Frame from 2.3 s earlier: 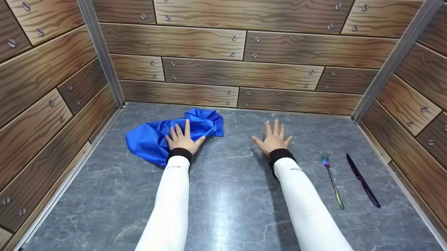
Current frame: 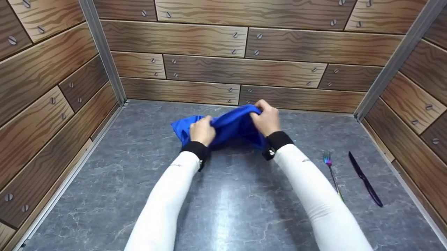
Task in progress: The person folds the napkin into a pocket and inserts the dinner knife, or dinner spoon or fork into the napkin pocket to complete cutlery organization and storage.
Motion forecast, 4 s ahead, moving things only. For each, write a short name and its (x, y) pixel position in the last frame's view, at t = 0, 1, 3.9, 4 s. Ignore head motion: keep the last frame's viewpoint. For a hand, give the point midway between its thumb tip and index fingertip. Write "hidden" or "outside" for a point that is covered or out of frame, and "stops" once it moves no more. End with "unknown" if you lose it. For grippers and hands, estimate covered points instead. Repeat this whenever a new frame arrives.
blue satin napkin: (225, 127) (230, 168) (246, 160) (246, 158)
left hand: (219, 126) (201, 175) (215, 168) (214, 167)
right hand: (260, 118) (285, 171) unknown

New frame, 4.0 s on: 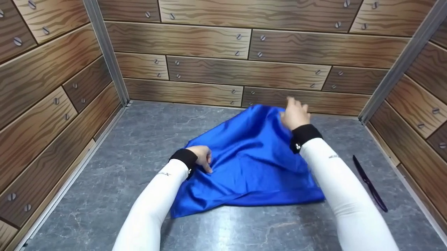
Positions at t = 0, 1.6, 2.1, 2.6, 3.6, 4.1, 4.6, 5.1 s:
blue satin napkin: (248, 160) (258, 167) (255, 166) (238, 163) (241, 149) (241, 150) (241, 151) (241, 156)
left hand: (216, 169) (254, 164) unknown
right hand: (285, 114) (278, 153) (277, 153) (279, 151) (287, 153) (282, 192) (284, 194) (298, 181)

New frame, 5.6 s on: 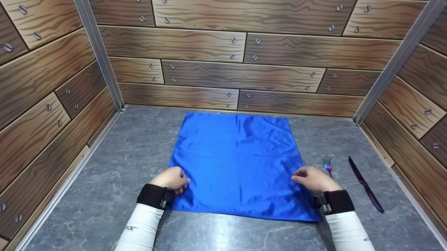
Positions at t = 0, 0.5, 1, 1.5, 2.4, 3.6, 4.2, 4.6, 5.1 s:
blue satin napkin: (238, 160) (240, 162) (240, 161) (241, 161) (241, 163) (240, 172) (240, 172) (241, 173) (240, 182)
left hand: (195, 186) (197, 188) (197, 186) (193, 147) (189, 143) (182, 155) (188, 143) (184, 140) (186, 153)
right hand: (297, 179) (300, 179) (300, 176) (303, 150) (299, 150) (309, 162) (303, 151) (308, 149) (303, 160)

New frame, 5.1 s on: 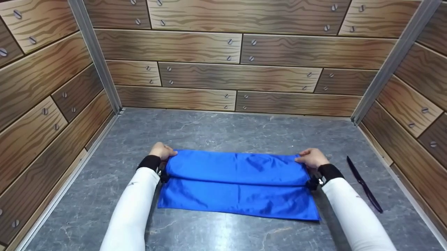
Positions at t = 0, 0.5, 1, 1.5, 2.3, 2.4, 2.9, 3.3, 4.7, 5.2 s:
blue satin napkin: (238, 183) (247, 161) (246, 170) (246, 170) (245, 172) (245, 171) (244, 172) (244, 177) (242, 176) (241, 173)
left hand: (184, 155) (183, 115) (195, 141) (195, 142) (194, 142) (193, 143) (192, 137) (184, 159) (189, 149) unknown
right hand: (301, 161) (316, 122) (303, 137) (301, 138) unknown

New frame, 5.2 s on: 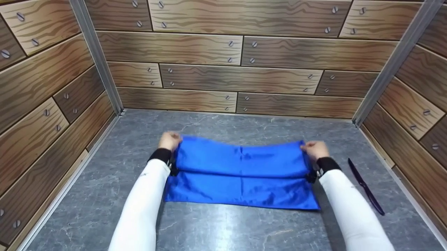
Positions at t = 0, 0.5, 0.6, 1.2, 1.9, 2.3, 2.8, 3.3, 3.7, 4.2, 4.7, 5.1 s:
blue satin napkin: (242, 175) (243, 173) (242, 175) (238, 165) stops

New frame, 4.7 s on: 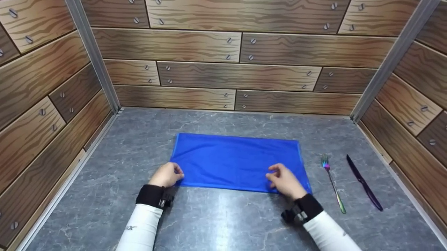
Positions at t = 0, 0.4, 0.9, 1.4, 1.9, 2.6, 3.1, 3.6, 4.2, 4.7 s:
left hand: (190, 177) (188, 177) (186, 177) (206, 164) (232, 149) (206, 147) (203, 148) (196, 145) (184, 162) (187, 167)

